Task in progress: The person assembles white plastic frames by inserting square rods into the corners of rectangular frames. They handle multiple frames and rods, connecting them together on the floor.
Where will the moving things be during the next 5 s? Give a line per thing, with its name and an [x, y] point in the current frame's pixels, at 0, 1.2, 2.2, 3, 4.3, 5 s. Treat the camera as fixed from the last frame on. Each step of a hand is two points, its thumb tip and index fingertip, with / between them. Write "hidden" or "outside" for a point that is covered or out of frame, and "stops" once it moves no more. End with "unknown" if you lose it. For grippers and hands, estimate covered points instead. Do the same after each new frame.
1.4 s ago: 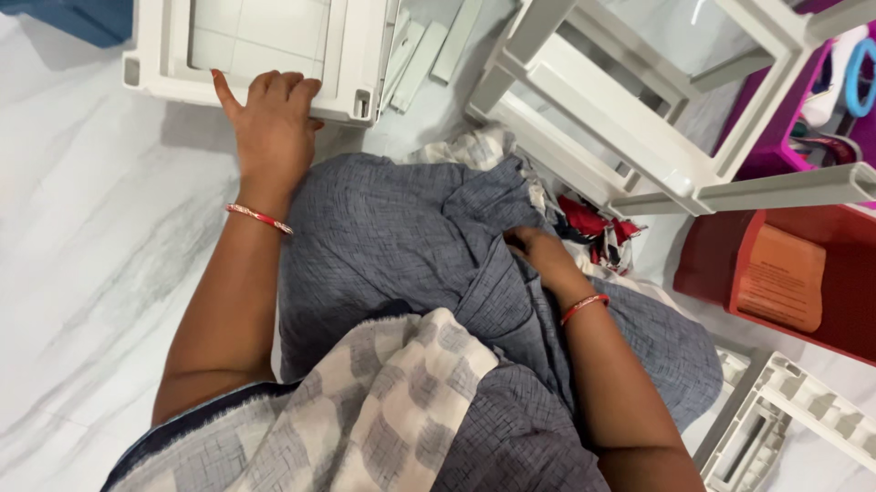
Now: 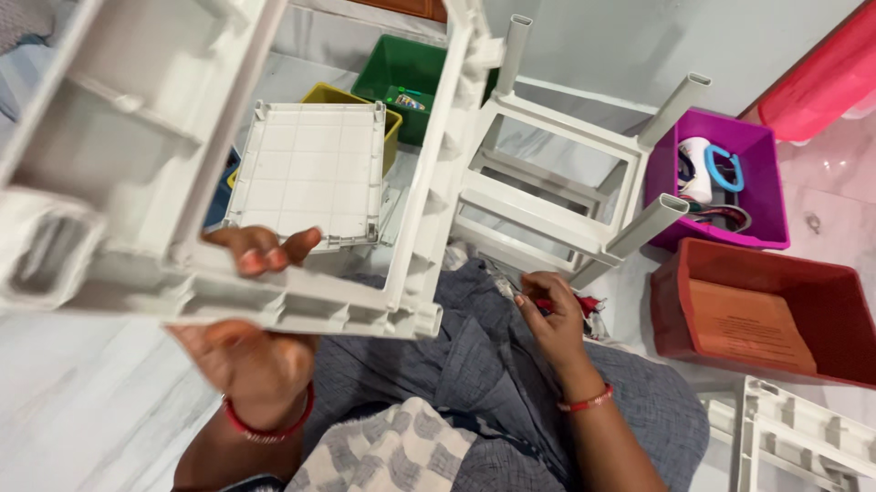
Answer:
white rectangular plastic frame: [260, 157] [582, 178] [577, 155] [572, 133] stops
left hand: [252, 322]/[215, 265] [379, 193]/[372, 174] [430, 142]/[434, 137] [443, 109]/[448, 114] stops
right hand: [518, 300]/[525, 280] [645, 319]/[667, 257] [666, 273]/[730, 225] [657, 215]/[705, 185] [669, 216]/[707, 187] [680, 218]/[708, 188]

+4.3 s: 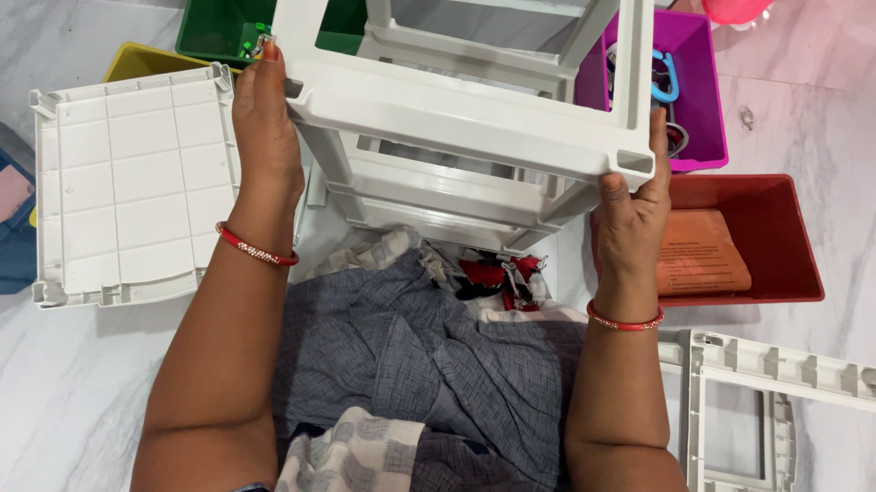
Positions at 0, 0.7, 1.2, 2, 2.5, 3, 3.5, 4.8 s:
white rectangular plastic frame: [468, 66] [472, 68] [466, 71] [462, 82] [463, 85] [459, 88] [462, 83] [445, 57]
left hand: [269, 51]/[293, 56] [278, 55]/[296, 48] [258, 83]/[296, 67] [262, 89]/[296, 73] [274, 90]/[304, 81] [270, 91]/[296, 80] [276, 89]/[303, 83] [304, 73]/[317, 64]
right hand: [610, 175]/[657, 115] [624, 176]/[657, 117] [630, 170]/[656, 128] [620, 173]/[647, 131] [642, 171]/[649, 140] [644, 160]/[646, 144] [639, 161]/[641, 145] [613, 12]/outside

